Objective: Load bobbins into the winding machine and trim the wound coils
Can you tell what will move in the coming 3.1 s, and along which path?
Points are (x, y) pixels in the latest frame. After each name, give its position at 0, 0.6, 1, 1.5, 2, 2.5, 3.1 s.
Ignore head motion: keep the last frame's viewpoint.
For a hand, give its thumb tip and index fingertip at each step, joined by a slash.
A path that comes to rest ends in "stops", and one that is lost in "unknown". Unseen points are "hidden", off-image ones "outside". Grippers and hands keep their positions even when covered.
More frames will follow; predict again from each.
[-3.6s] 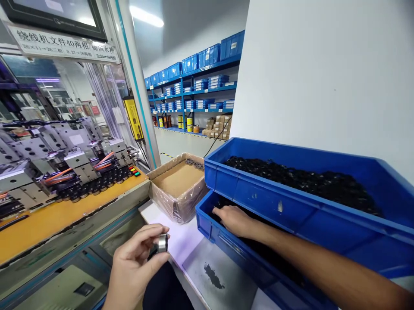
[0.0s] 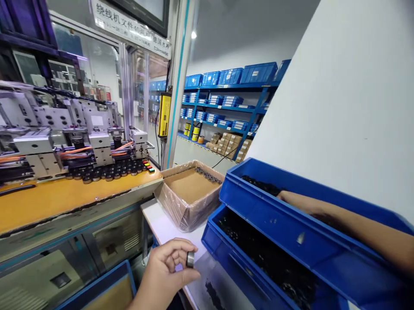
silver metal stator ring: (190, 258) (191, 257) (202, 258) (206, 267) (209, 267) (209, 264) (208, 263)
left hand: (203, 277)/(195, 253) (198, 270)/(196, 246) (205, 269)/(208, 247) (206, 279)/(206, 250) (205, 272)/(208, 253) (210, 270)/(206, 255) (211, 272)/(208, 248)
right hand: (268, 199)/(281, 214) (207, 271)/(210, 266) (217, 261)/(214, 253) (228, 274)/(213, 261) (220, 275)/(215, 259) (218, 272)/(212, 260) (216, 272)/(212, 261)

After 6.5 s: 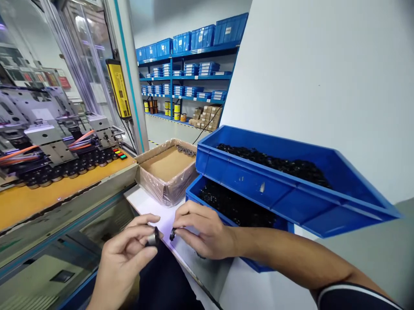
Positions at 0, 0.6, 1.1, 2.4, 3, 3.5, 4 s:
silver metal stator ring: (153, 238) (166, 236) (167, 237) (169, 238) (161, 244) (166, 238) (154, 238)
black plastic bobbin cap: (173, 234) (175, 233) (174, 236) hidden hidden (163, 237) hidden
left hand: (156, 242)/(154, 232) (176, 245)/(170, 225) (180, 244)/(169, 226) (181, 250)/(172, 229) (161, 244)/(164, 235) (175, 247)/(166, 231) (162, 247)/(157, 231)
right hand: (177, 230)/(172, 230) (181, 230)/(175, 228) (177, 241)/(173, 229) (181, 247)/(171, 233) (180, 241)/(172, 226) unknown

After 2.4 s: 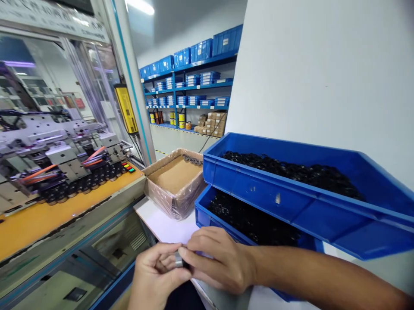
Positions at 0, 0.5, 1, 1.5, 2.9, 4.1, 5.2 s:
silver metal stator ring: (179, 259) (170, 265) (176, 258) (163, 258) (177, 260) (184, 264) (184, 252)
black plastic bobbin cap: hidden hidden hidden hidden (185, 259) (184, 258) (182, 246)
left hand: (191, 273)/(181, 248) (170, 264)/(173, 255) (186, 268)/(175, 250) (171, 267)/(166, 249) (188, 268)/(177, 246) (177, 263)/(181, 259) (175, 250)/(177, 241)
right hand: (191, 270)/(180, 254) (190, 262)/(181, 245) unknown

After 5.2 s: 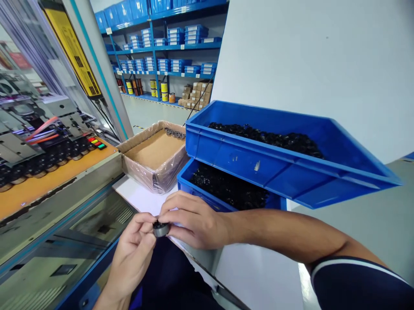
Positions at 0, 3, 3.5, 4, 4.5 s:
left hand: (151, 229)/(154, 219) (164, 146)/(163, 141) (169, 149)/(168, 144) unknown
right hand: (162, 230)/(159, 222) (214, 192)/(209, 194) (208, 188)/(205, 189) (206, 187)/(202, 190) (182, 177)/(181, 181)

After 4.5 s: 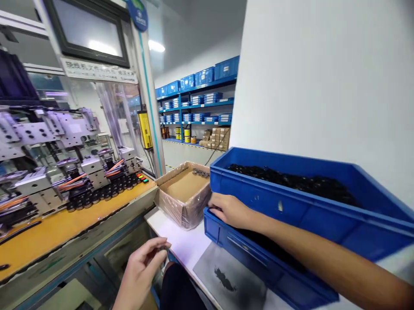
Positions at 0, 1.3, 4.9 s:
left hand: (167, 250)/(169, 244) (183, 263)/(180, 250) (190, 255)/(182, 240)
right hand: (212, 211)/(211, 214) (196, 258)/(196, 257) (211, 207)/(211, 207)

